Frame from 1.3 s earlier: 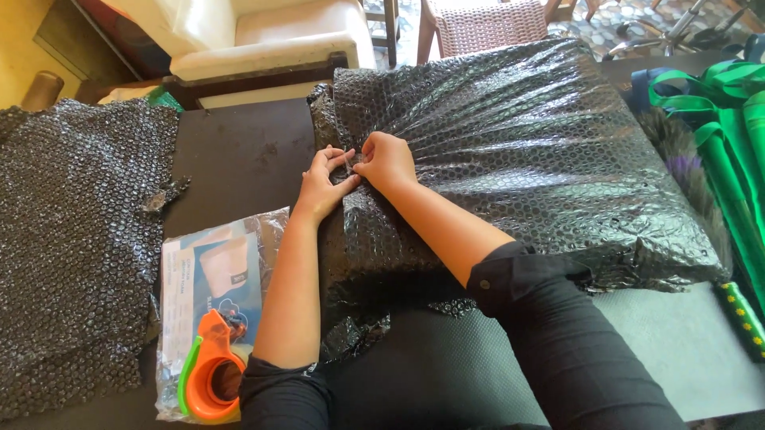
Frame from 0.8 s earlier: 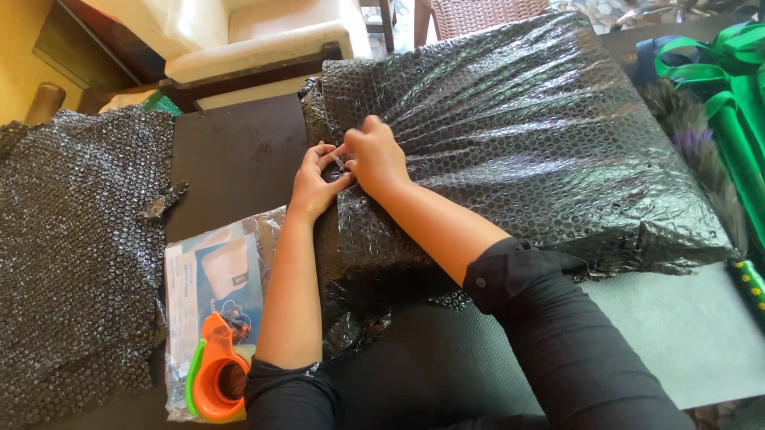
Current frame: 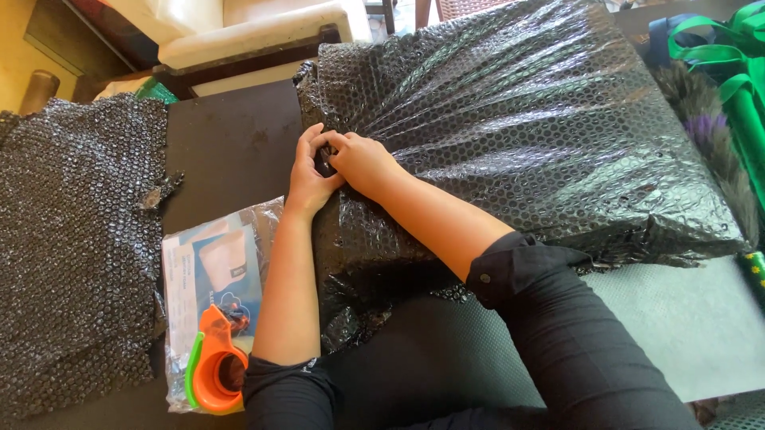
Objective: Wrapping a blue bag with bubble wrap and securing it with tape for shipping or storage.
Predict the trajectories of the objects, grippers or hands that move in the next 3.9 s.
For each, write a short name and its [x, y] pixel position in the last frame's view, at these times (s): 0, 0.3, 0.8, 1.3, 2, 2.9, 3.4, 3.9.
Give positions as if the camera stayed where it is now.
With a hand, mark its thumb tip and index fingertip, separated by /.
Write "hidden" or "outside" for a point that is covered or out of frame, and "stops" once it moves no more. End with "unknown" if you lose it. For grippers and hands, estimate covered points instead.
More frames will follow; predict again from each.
black bubble-wrapped package: [514, 143] [514, 141] [511, 140] [504, 143] [502, 162] [465, 166] [487, 174] [483, 167]
left hand: [351, 173]/[322, 126] [345, 171]/[327, 136] [342, 172]/[333, 152] [345, 172]/[328, 151] [396, 178]/[357, 135] [330, 267]/[293, 243] [342, 261]/[308, 249] [342, 289]/[314, 259]
right hand: [346, 166]/[344, 166] [345, 169]/[343, 166] [345, 167]/[340, 145] [349, 177]/[345, 151] [552, 370]/[531, 335] [626, 305]/[690, 250] [621, 256]/[624, 197] [510, 298]/[508, 275]

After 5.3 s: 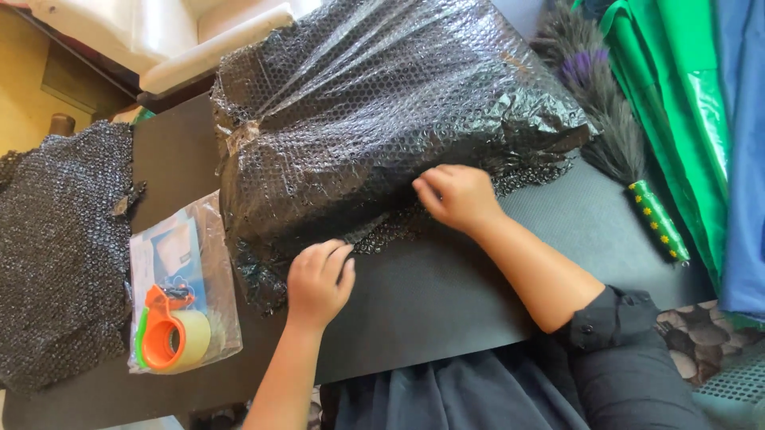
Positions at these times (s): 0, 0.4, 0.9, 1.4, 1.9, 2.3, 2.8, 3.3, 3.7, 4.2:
black bubble-wrapped package: [385, 125] [378, 119] [368, 107] [356, 103] [359, 103] [358, 104] [361, 111] stops
left hand: [347, 256]/[346, 245] [397, 216]/[396, 201] [390, 212]/[380, 198] [390, 220]/[369, 199] [369, 208]/[371, 200] [360, 206]/[360, 194] [362, 216]/[365, 208] [204, 279]/[183, 273] [214, 281]/[171, 271] [233, 236]/[207, 232]
right hand: [416, 184]/[426, 189] [436, 177]/[443, 172] [427, 192]/[428, 177] [421, 204]/[416, 193] [422, 207]/[411, 185] [424, 200]/[410, 176] [424, 201]/[412, 174] [411, 220]/[405, 204] [423, 212]/[413, 196] [430, 197]/[423, 175]

